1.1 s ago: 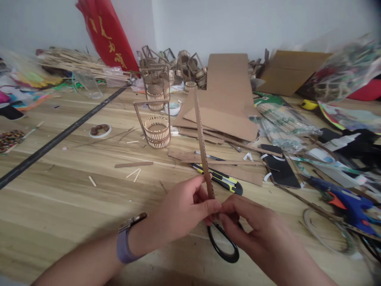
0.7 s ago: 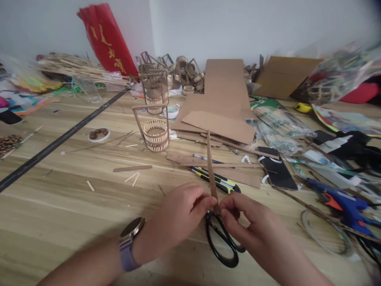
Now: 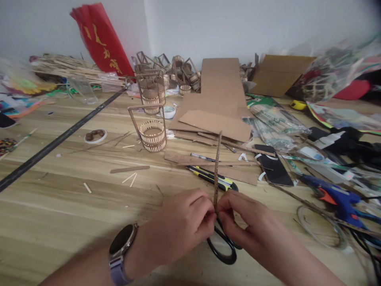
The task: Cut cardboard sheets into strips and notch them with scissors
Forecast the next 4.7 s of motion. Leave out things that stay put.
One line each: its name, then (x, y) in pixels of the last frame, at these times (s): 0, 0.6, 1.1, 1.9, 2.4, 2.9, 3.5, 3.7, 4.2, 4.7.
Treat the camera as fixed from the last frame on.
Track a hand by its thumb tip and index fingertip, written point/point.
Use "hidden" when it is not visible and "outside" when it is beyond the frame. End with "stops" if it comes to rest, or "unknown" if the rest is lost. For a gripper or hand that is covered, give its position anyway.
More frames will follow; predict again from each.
corrugated cardboard strip: (216, 176) (213, 179) (214, 182) (212, 183) (215, 185) (208, 189) (215, 189) stops
thin brown paper liner strip: hidden hidden hidden hidden (224, 212) (222, 212) (226, 210) (233, 209) (231, 209) (244, 201)
left hand: (209, 211)/(211, 219) (211, 208)/(215, 216) (212, 214)/(216, 222) (215, 210)/(213, 222) (218, 216)/(209, 231) (230, 226)/(212, 218) (214, 211)/(207, 225) (214, 212)/(206, 225) (221, 207)/(216, 219) (222, 218)/(215, 233)
right hand: (224, 209)/(225, 224) (223, 209)/(220, 218) (231, 210)/(233, 225) (218, 211)/(219, 217) (224, 208)/(230, 219) (225, 208)/(227, 217) (231, 206)/(228, 213) (236, 198)/(240, 212) (222, 206)/(222, 213) (230, 199)/(227, 206)

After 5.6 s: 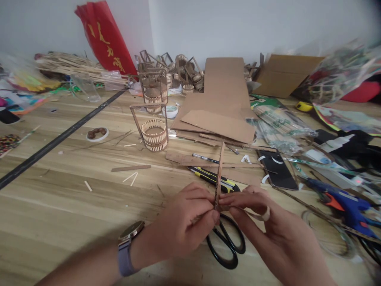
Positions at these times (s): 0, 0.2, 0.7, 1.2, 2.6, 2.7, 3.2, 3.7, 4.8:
corrugated cardboard strip: (218, 192) (218, 195) (218, 193) (216, 193) (209, 192) (210, 192) (214, 194) stops
thin brown paper liner strip: (249, 211) (257, 202) (249, 213) (252, 203) (244, 219) (245, 218) (252, 206) (257, 226) (261, 211)
left hand: (219, 212)/(220, 230) (226, 222)/(221, 244) (219, 206)/(218, 223) (216, 209)/(219, 224) (205, 210)/(203, 211) (206, 209)/(203, 210) (214, 212)/(209, 213) (208, 208)/(203, 218) (210, 206)/(211, 222)
right hand: (230, 206)/(227, 210) (243, 196)/(237, 206) (227, 210)/(228, 216) (225, 206)/(222, 207) (219, 206)/(225, 216) (221, 205)/(227, 214) (226, 198)/(237, 209) (218, 207)/(216, 210) (227, 205)/(222, 207)

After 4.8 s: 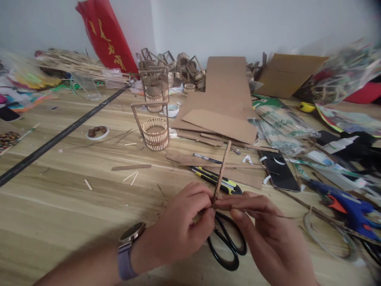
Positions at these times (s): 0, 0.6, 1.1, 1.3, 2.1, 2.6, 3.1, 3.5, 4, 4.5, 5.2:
corrugated cardboard strip: (216, 195) (214, 195) (218, 199) (215, 197) (215, 201) (218, 202) (215, 201) (218, 203) (214, 202) (216, 204) (213, 201)
thin brown paper liner strip: (265, 213) (280, 235) (285, 212) (278, 216) (303, 220) (304, 210) (301, 211) (311, 233) (296, 244) (315, 229) (318, 236)
left hand: (212, 207)/(213, 223) (215, 204)/(214, 219) (219, 211)/(210, 225) (220, 207)/(213, 221) (224, 212)/(211, 222) (216, 211)/(207, 229) (225, 212)/(208, 223) (216, 211)/(208, 231) (221, 213)/(209, 223) (214, 213)/(204, 231) (215, 208)/(207, 226)
right hand: (230, 206)/(225, 208) (222, 208)/(220, 209) (233, 203)/(229, 207) (227, 209)/(225, 210) (231, 208)/(232, 211) (234, 210)/(233, 210) (229, 213)/(233, 217) (230, 212)/(229, 215) (233, 211)/(237, 221) (234, 211)/(227, 211) (225, 214)/(224, 212)

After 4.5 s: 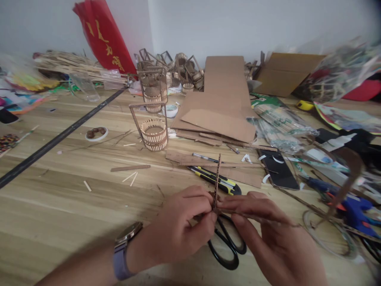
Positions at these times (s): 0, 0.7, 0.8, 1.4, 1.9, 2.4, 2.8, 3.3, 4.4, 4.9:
thin brown paper liner strip: (313, 227) (315, 234) (327, 246) (335, 230) (352, 238) (327, 219) (346, 238) (357, 217) (350, 259) (353, 271)
left hand: (213, 213)/(202, 231) (213, 208)/(206, 226) (213, 210)/(206, 229) (220, 215)/(206, 226) (212, 213)/(211, 232) (215, 209)/(208, 226) (214, 214)/(206, 234) (216, 212)/(211, 223) (208, 212)/(206, 230) (219, 218)/(210, 225)
right hand: (232, 211)/(225, 211) (224, 214)/(223, 211) (226, 213)/(222, 214) (237, 211)/(233, 213) (233, 213)/(230, 215) (227, 215)/(229, 215) (242, 215)/(232, 215) (234, 217)/(233, 222) (227, 220)/(230, 228) (235, 219)/(239, 228)

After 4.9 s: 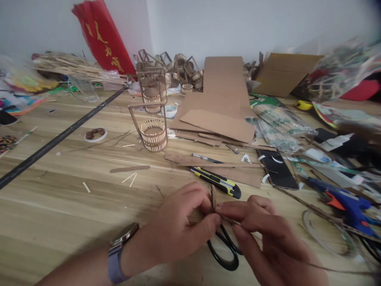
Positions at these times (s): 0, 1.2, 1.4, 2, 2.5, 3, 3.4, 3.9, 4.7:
corrugated cardboard strip: (213, 207) (211, 207) (210, 208) (210, 201) (211, 203) (211, 208) (145, 213) (58, 219) (58, 219)
thin brown paper liner strip: (351, 271) (357, 267) (355, 279) (355, 269) (353, 230) (341, 220) (310, 147) (289, 163) (266, 181)
long straight cardboard strip: (223, 164) (223, 164) (223, 164) (223, 164) (223, 164) (223, 164) (223, 164) (223, 164) (221, 172)
left hand: (218, 219)/(209, 225) (204, 214)/(200, 227) (212, 216)/(206, 219) (204, 204)/(207, 219) (206, 203)/(207, 219) (206, 205)/(211, 217) (152, 174)/(152, 177) (184, 174)/(184, 173) (184, 164)/(185, 170)
right hand: (234, 219)/(238, 229) (238, 222)/(239, 226) (238, 222)/(239, 227) (237, 218)/(235, 220) (242, 212)/(242, 220) (250, 206)/(248, 218) (277, 181)/(276, 185) unknown

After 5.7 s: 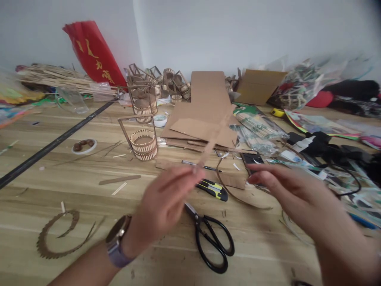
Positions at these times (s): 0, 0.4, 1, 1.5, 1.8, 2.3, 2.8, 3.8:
long straight cardboard strip: (211, 145) (241, 161) (207, 165) (197, 165) (201, 166) (196, 154) (205, 165) (100, 157)
black scissors: (208, 235) (208, 235) (208, 235) (208, 235) (208, 235) (208, 235) (208, 235) (225, 222)
left hand: (189, 185)/(206, 176) (211, 213)/(228, 207) (213, 196)/(211, 201) (214, 192)/(207, 197) (216, 194)/(207, 200) (216, 194)/(208, 199) (219, 196)/(211, 201) (188, 176)/(184, 175)
right hand: (257, 175)/(247, 176) (229, 174)/(233, 192) (217, 193)/(216, 195) (212, 209)/(208, 211) (214, 209)/(208, 214) (215, 207)/(208, 216) (221, 208)/(217, 221) (240, 214)/(198, 217)

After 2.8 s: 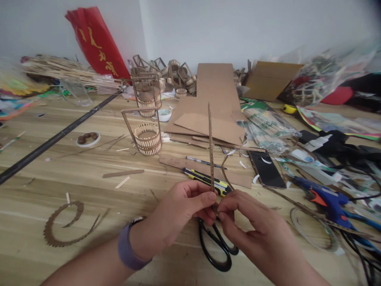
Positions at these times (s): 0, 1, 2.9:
long straight cardboard strip: (212, 161) (101, 149) (211, 172)
black scissors: (213, 236) (233, 222) (210, 235)
left hand: (228, 196)/(218, 200) (196, 172)/(191, 171) (223, 202)/(219, 207)
right hand: (229, 207)/(224, 221) (253, 216)/(204, 215) (209, 211)/(209, 220)

